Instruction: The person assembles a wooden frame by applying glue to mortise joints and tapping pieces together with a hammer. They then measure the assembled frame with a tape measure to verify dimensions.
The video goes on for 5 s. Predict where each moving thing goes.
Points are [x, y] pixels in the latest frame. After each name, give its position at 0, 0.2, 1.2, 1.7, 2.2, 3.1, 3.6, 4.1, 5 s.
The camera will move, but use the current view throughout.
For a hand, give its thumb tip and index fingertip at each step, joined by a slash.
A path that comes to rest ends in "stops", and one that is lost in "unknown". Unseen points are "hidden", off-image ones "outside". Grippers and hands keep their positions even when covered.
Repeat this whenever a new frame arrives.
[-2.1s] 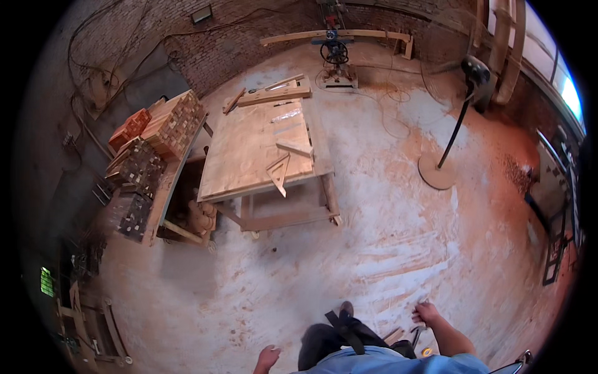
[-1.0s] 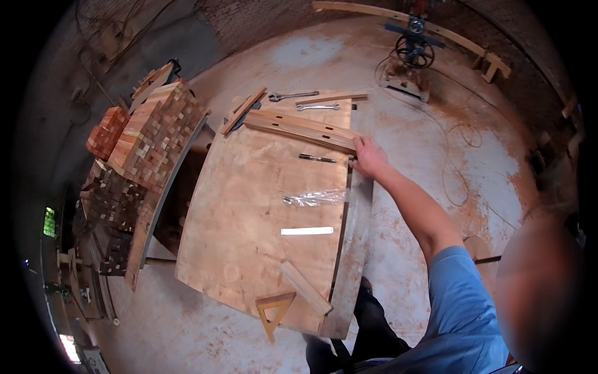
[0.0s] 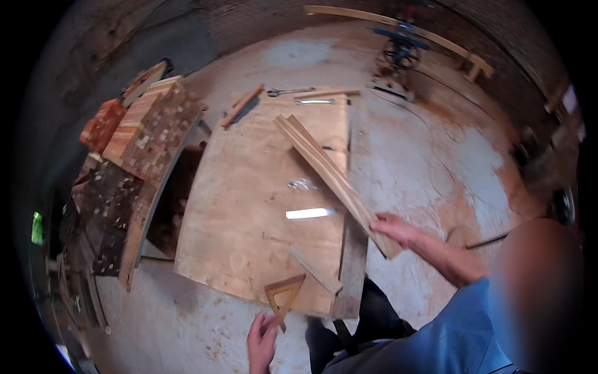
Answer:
pale wooden bar with two mortises: [329, 183] [363, 272] outside [372, 364] [368, 345] [389, 361] [386, 367] [388, 373] outside
orange-brown wooden bar with two mortises: [339, 180] [372, 257] outside [370, 369] [365, 349] [375, 348] stops
left hand: [274, 332]/[263, 318] [348, 315]/[346, 293] outside [357, 373]/[356, 365] [356, 350]/[357, 343] [381, 370]/[381, 364] [377, 372]/[377, 367] outside/[378, 371] outside/[376, 372]
right hand: [365, 228]/[364, 226] [375, 334]/[383, 309] outside outside outside outside outside outside outside

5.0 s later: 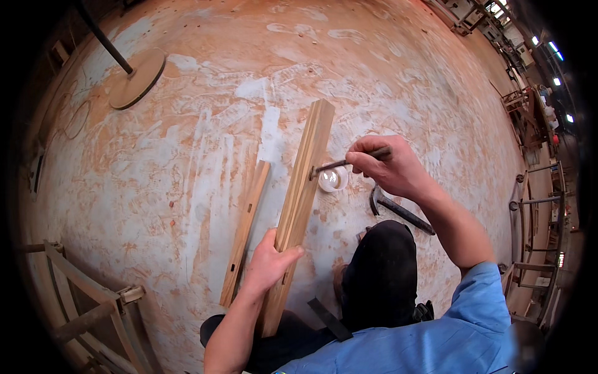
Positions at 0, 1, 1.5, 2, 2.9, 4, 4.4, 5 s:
pale wooden bar with two mortises: [296, 217] [285, 216] [218, 196] [183, 218] [226, 190] [206, 193] [207, 197] [204, 199]
dark-handled glue brush: [351, 161] [354, 170] [355, 172] [348, 173] [345, 205] [308, 232] [308, 224] [311, 220]
left hand: [299, 251]/[289, 239] [287, 247]/[289, 232] [225, 224]/[226, 212] [178, 223]/[177, 209] [251, 202]/[249, 195] [247, 209]/[241, 198] [242, 210]/[238, 198] [236, 211]/[235, 198]

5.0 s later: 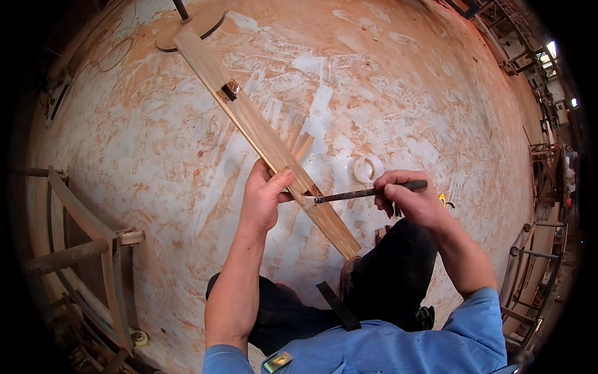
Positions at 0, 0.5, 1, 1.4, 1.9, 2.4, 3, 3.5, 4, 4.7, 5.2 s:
pale wooden bar with two mortises: [265, 145] [247, 143] [220, 173] [234, 187] stops
orange-brown wooden bar with two mortises: [301, 149] [301, 149] [301, 149] [301, 149] [285, 187] [310, 172] [320, 170] [324, 182] [321, 186] [315, 188] [307, 175]
dark-handled glue brush: [368, 193] [391, 172] [409, 169] [404, 175] [383, 177] [383, 174] [417, 159] [391, 165] [380, 171] [388, 170] [388, 155]
left hand: [287, 169]/[284, 157] [265, 173]/[269, 151] [225, 199]/[215, 189] [229, 210]/[222, 200] [270, 220]/[256, 206] [279, 209]/[270, 200] [290, 204]/[280, 182] [297, 212]/[289, 187] [295, 210]/[291, 185] [300, 212]/[294, 188] [303, 196]/[289, 182]
right hand: [385, 187]/[375, 188] [418, 167]/[405, 164] [422, 165]/[417, 168] [415, 174]/[410, 176] [381, 177]/[382, 176] [388, 170]/[383, 174] [431, 155]/[426, 158] [400, 160]/[394, 164] [381, 168]/[380, 168] [394, 171]/[389, 174] [395, 160]/[389, 160]

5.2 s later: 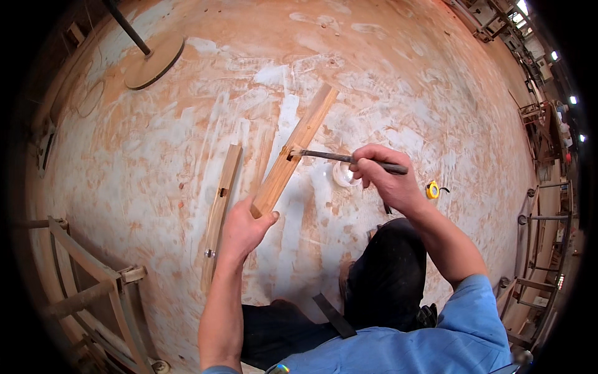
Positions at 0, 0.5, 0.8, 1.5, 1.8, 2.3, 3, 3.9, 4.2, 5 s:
orange-brown wooden bar with two mortises: [267, 196] [256, 190] [214, 177] [200, 182] [226, 173] [225, 176] [222, 175] [228, 194] [243, 215] [233, 231]
dark-handled glue brush: [350, 159] [387, 155] [366, 170] [382, 162] [354, 192] [323, 212] [308, 231] [380, 155] [366, 165] [362, 168]
brown wooden rail with tenon ends: [378, 233] [378, 233] [378, 233] [378, 233] [378, 233] [378, 233] [378, 233] [378, 233] [378, 233] [390, 278]
left hand: [276, 215]/[262, 202] [267, 212]/[252, 202] [235, 188]/[230, 184] [207, 181]/[205, 178] [232, 176]/[228, 169] [232, 181]/[228, 173] [234, 183]/[229, 173] [239, 188]/[239, 188] [250, 225]/[241, 215] [233, 230]/[219, 217]
right hand: [359, 162]/[353, 163] [396, 151]/[389, 154] [366, 169]/[366, 168] [397, 159]/[391, 160] [375, 182]/[367, 184] [332, 213]/[327, 210] [312, 243]/[306, 233] [392, 148]/[386, 154] [375, 159]/[371, 162] [380, 283]/[394, 273]

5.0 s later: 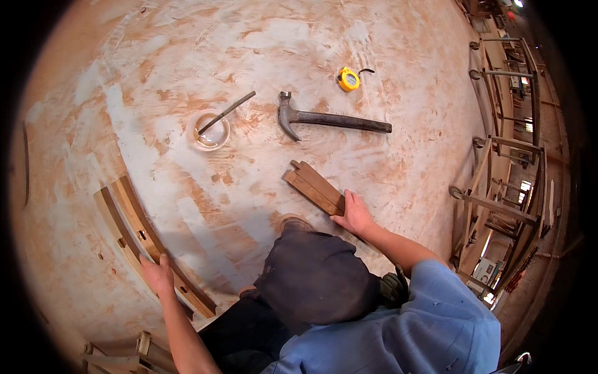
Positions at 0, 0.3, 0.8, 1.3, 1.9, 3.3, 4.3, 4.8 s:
dark-handled glue brush: [225, 113] [225, 113] [225, 113] [222, 113] [217, 112] [226, 119] [224, 121] [196, 120]
brown wooden rail with tenon ends: [344, 204] [340, 202] [324, 151] [99, 230] [152, 257] [162, 253] [168, 249] [159, 242]
left hand: [159, 257]/[141, 255] [170, 248]/[149, 233] [210, 247]/[194, 217] [132, 294]/[113, 263] [160, 294]/[151, 286] [168, 279]/[153, 267] [168, 280]/[171, 275] [146, 283]/[165, 272]
right hand: [334, 215]/[346, 196] [329, 216]/[338, 201] [333, 180]/[326, 152] [112, 219]/[134, 195] [222, 102]/[221, 102] [244, 110]/[237, 113] [251, 97]/[244, 103] [239, 92]/[224, 100]

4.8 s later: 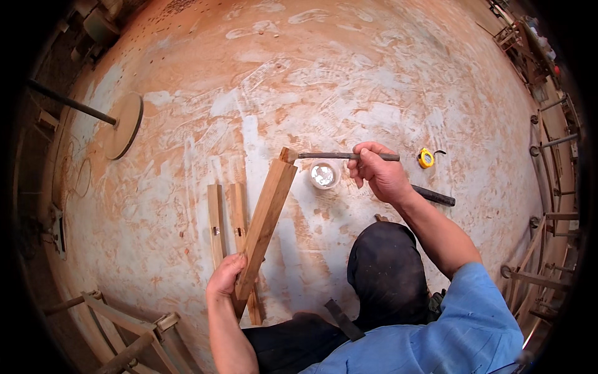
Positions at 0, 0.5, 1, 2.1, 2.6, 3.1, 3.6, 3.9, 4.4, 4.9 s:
dark-handled glue brush: [346, 155] [346, 156] [343, 154] [364, 156] [355, 209] [345, 230] [355, 203] [344, 214] [339, 203] [326, 215]
brown wooden rail with tenon ends: [259, 238] [256, 238] [259, 236] [206, 253] [210, 250] [205, 250] [204, 250] [206, 245] [214, 231] [215, 229]
left hand: [243, 254]/[256, 259] [242, 257]/[257, 260] [244, 251]/[256, 257] [152, 267]/[164, 252] [151, 278]/[159, 257] [151, 284]/[158, 261] [149, 281]/[157, 259] [154, 274]/[163, 255] [174, 247]/[178, 240] [175, 244]/[181, 241]
right hand: [363, 150]/[354, 152] [362, 155]/[352, 154] [362, 145]/[353, 149] [379, 145]/[375, 150] [370, 191]/[366, 199] [357, 227]/[353, 227] [366, 188]/[361, 196] [356, 207]/[352, 206] [347, 207]/[345, 201] [340, 229]/[331, 221]

